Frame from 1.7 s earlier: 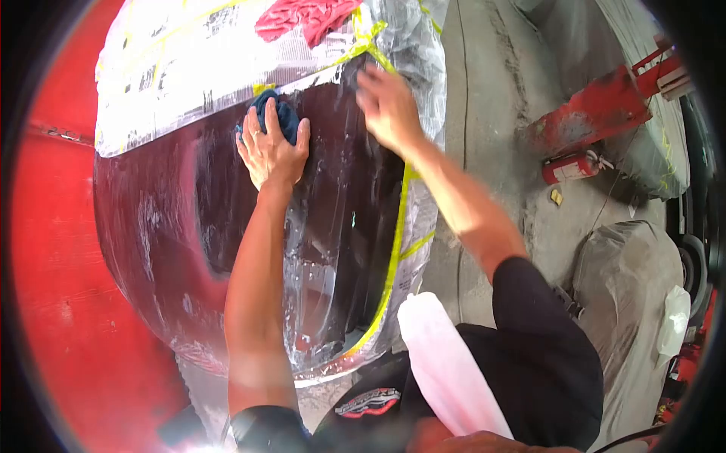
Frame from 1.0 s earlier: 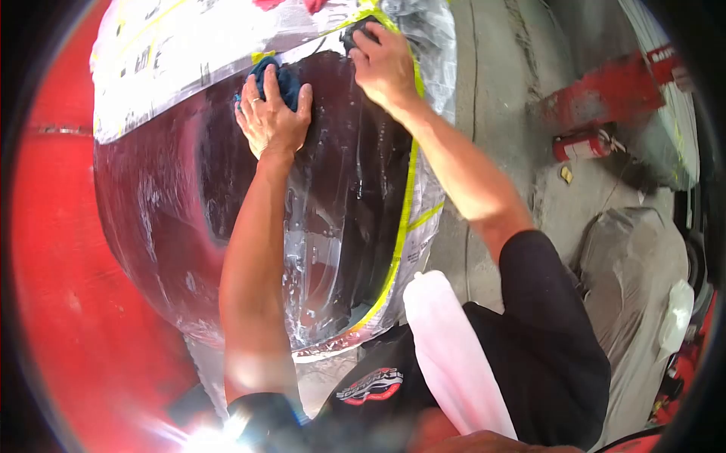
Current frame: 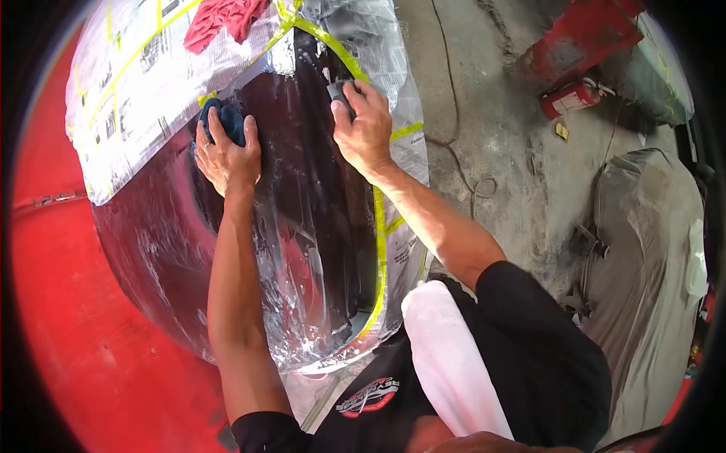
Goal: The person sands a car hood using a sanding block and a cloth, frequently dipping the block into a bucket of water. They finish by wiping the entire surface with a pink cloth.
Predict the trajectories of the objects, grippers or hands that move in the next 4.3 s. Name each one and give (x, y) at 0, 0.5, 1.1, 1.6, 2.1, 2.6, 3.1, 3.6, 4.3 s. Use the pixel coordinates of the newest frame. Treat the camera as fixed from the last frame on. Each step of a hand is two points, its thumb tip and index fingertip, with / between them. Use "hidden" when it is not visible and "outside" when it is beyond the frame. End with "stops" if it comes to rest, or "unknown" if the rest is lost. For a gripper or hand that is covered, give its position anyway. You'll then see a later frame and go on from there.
dark sanding block: (344, 96) (347, 100) (354, 128) (281, 48) (315, 166) (352, 201) (363, 283) (356, 189) (351, 139)
right hand: (341, 113)/(349, 93) (344, 110)/(345, 88) (349, 123)/(346, 103) (291, 66)/(284, 50) (324, 173)/(304, 152) (345, 215)/(353, 191) (357, 285)/(367, 268) (354, 204)/(362, 188) (346, 149)/(356, 131)

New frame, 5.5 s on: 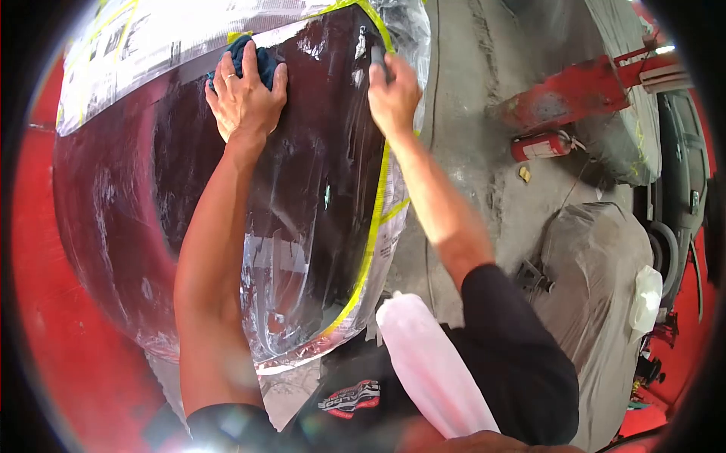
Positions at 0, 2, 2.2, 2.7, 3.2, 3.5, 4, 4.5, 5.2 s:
dark sanding block: (380, 62) (332, 197) (317, 214) (301, 276) (306, 207) (326, 267) (313, 337) (344, 271) (302, 345)
blue cloth: (246, 66) (239, 160) (231, 160) (234, 152) (235, 153) (233, 164) (245, 175) (245, 240) (257, 238)
left hand: (281, 62)/(248, 37) (270, 176)/(267, 146) (265, 183)/(259, 154) (265, 175)/(264, 147) (266, 175)/(266, 148) (266, 186)/(262, 156) (269, 186)/(266, 159) (281, 250)/(265, 220) (290, 255)/(273, 211)
right hand: (372, 85)/(382, 75) (328, 210)/(333, 188) (319, 229)/(319, 207) (301, 262)/(299, 248) (306, 215)/(308, 202) (314, 273)/(328, 259) (306, 328)/(321, 320) (330, 285)/(342, 278) (292, 345)/(308, 343)

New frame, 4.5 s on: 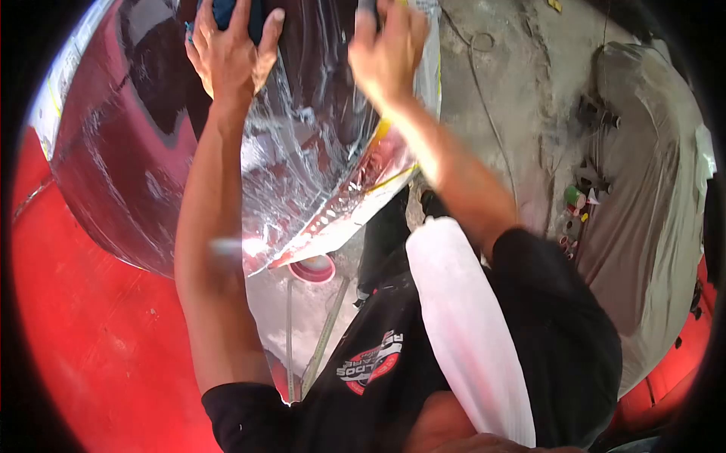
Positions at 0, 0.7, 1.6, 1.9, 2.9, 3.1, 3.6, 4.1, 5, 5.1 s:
dark sanding block: (371, 11) (350, 155) (372, 116) (377, 102) (337, 144) (318, 15) (318, 146) (319, 109) outside (343, 41)
blue cloth: (225, 15) (238, 6) (239, 6) (237, 5) (233, 2) (232, 0) (224, 5) stops
left hand: (275, 9)/outside (290, 15)/outside (289, 11)/outside unknown
right hand: (360, 39)/(372, 22) (335, 161)/(357, 148) (359, 123)/(382, 106) (368, 105)/(387, 89) (326, 144)/(336, 124) (319, 58)/(325, 34) (314, 129)/(316, 110) (319, 115)/(316, 94) outside (333, 71)/(341, 48)

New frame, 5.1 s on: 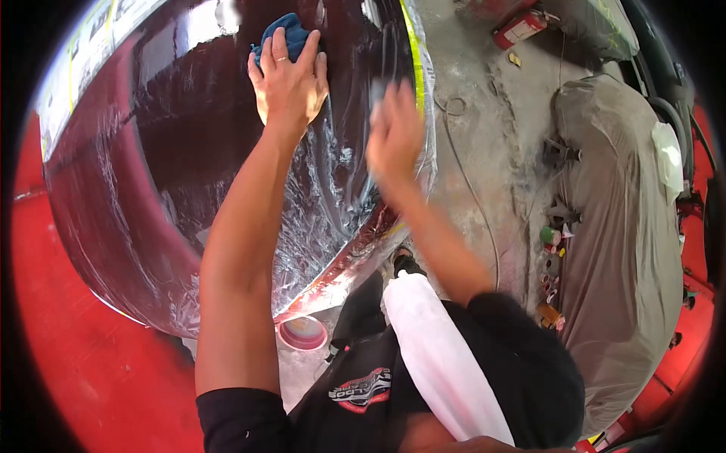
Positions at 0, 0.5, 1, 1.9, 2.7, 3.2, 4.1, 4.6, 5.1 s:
dark sanding block: (383, 95) (384, 155) (388, 72) (407, 68) (344, 15) (363, 25) (413, 190) (393, 160) (374, 193)
blue cloth: (284, 40) (286, 41) (295, 44) (278, 72) stops
left hand: (323, 54)/(317, 29) (327, 54)/(321, 29) (344, 58)/(316, 21) (388, 166)/(348, 182) (299, 250)/(310, 276) (394, 74)/(392, 120) (400, 166)/(404, 221) (391, 149)/(389, 176) (364, 182)/(360, 205)
right hand: (373, 119)/(381, 100) (375, 149)/(390, 133) (380, 87)/(391, 73) (401, 83)/(401, 54) (346, 27)/(332, 14) (375, 37)/(354, 31) (314, 3)/outside (295, 20)/(257, 13) (287, 22)/(253, 15)

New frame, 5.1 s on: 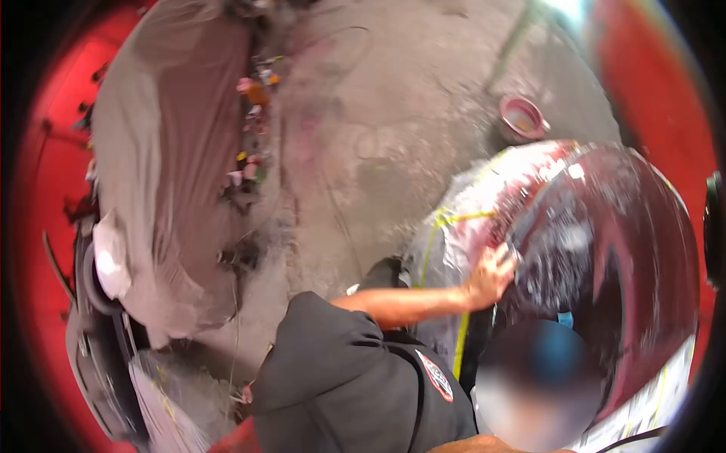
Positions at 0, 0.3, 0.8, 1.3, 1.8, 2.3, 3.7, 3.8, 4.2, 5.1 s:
dark sanding block: (507, 256) (524, 229) (515, 260) (530, 213) (507, 265) (524, 249) (496, 301) (512, 263) (516, 231) (508, 328)
left hand: (515, 266)/(519, 249) (525, 251)/(532, 232) (524, 273)/(531, 252) (534, 234)/(536, 218) (509, 276)/(518, 253) (523, 269)/(531, 251) (506, 306)/(510, 286) (519, 283)/(522, 264) (523, 249)/(520, 233) (508, 317)/(519, 302)
right hand: (537, 390)/(557, 396) (538, 388)/(557, 397) (536, 387)/(556, 398) (536, 390)/(555, 401) (538, 392)/(557, 403) (538, 391)/(557, 398) outside stops

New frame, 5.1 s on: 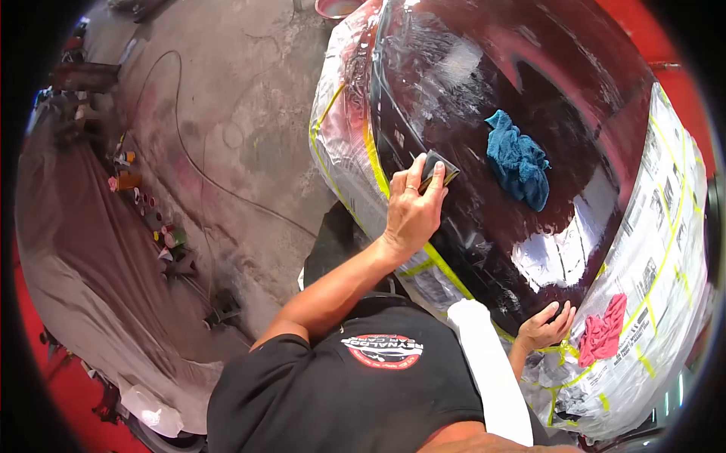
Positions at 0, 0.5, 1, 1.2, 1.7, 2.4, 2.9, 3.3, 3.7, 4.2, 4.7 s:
dark sanding block: (438, 171) (400, 150) (374, 70) (387, 126) (428, 130) (530, 295) (543, 291) (557, 302) (538, 275) (573, 324) (561, 272)
blue cloth: (517, 160) (517, 160) (517, 160) (517, 160) (517, 160) (518, 174) (570, 198) (570, 269) (518, 20) stops
left hand: (429, 160)/(424, 137) (408, 132)/(394, 111) (389, 78)/(378, 67) (394, 118)/(384, 97) (424, 144)/(431, 121) (489, 217)/(535, 195) (582, 229)/(584, 213) (579, 284)/(582, 267) (524, 35)/(543, 22) stops
right hand: (557, 302)/(569, 300) (556, 305)/(566, 303) (555, 302)/(567, 301) (556, 302)/(568, 301) (562, 309)/(573, 307) (512, 288)/(530, 293) (540, 296)/(552, 297) (550, 304)/(564, 307) (537, 284)/(546, 283) (566, 315)/(570, 320) (555, 268)/(563, 271)

